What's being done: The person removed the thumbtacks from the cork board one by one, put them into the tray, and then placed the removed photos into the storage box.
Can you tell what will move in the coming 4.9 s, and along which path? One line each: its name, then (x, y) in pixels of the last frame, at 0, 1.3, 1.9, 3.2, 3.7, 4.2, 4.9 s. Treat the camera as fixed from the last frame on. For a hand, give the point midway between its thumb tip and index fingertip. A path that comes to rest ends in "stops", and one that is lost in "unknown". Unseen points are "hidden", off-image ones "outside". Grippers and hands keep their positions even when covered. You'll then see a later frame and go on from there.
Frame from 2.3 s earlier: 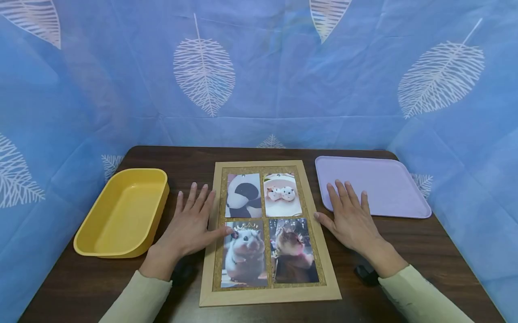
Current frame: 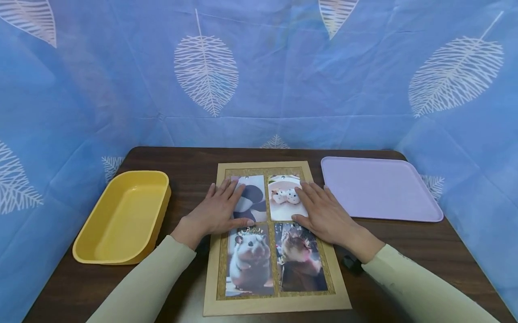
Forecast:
wood-framed cork board: (270, 228) (270, 227) (275, 233) stops
right hand: (302, 203) (297, 205) (304, 211) (286, 187) (265, 179) (259, 175) (255, 181)

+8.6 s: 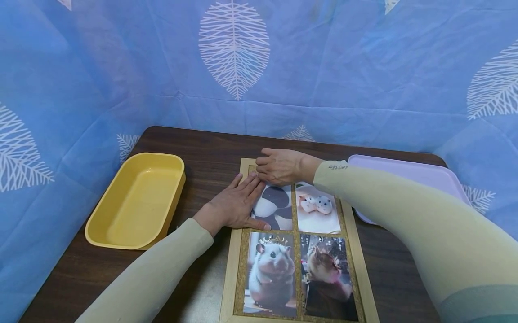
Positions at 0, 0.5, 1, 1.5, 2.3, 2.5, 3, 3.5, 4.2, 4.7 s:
small metal thumbtack: (270, 181) (269, 181) (269, 182) (268, 183) (283, 184) (289, 184) (324, 180) (368, 185) (386, 191) (375, 189)
right hand: (271, 178) (270, 180) (269, 180) (269, 180) (286, 171) (293, 169) (333, 164) (377, 171) (393, 185) (393, 187)

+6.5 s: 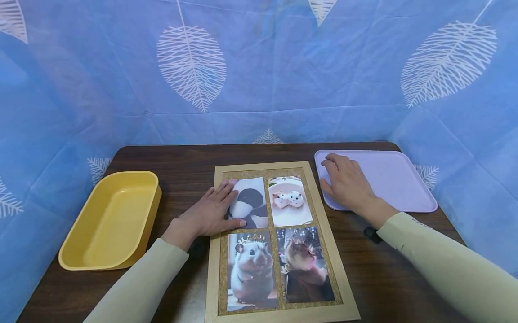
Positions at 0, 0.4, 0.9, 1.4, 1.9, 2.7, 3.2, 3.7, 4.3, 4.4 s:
left hand: (248, 206) (244, 204) (241, 200) (241, 190) (242, 177) (236, 166) (241, 168) (243, 180) stops
right hand: (330, 171) (302, 180) (278, 197) (267, 206) (266, 208) unknown

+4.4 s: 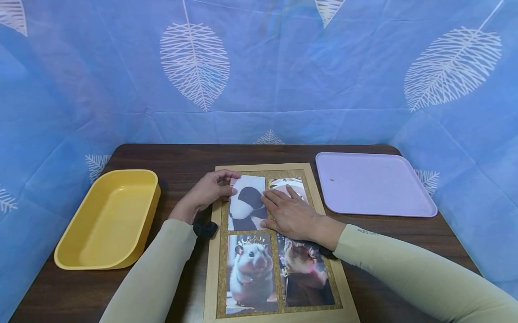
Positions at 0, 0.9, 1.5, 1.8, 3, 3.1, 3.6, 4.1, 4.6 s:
panda photo: (248, 203) (248, 198) (246, 193) (243, 194) (235, 193) (233, 193) (206, 187) (156, 187) (117, 196)
left hand: (245, 184) (242, 180) (239, 180) (239, 179) (231, 176) (230, 175) (204, 166) (156, 166) (119, 175)

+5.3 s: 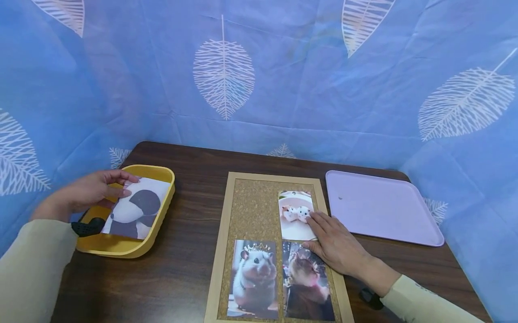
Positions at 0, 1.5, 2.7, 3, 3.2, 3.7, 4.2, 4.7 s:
panda photo: (138, 207) (165, 213) (167, 219) stops
yellow plastic storage box: (126, 211) (153, 213) stops
left hand: (142, 187) (168, 193) (159, 195) (172, 187) (189, 181) (235, 183) (276, 196) (294, 211)
right hand: (312, 231) (312, 231) (312, 231) (312, 230) (314, 230) (313, 229) (319, 220) (320, 222)

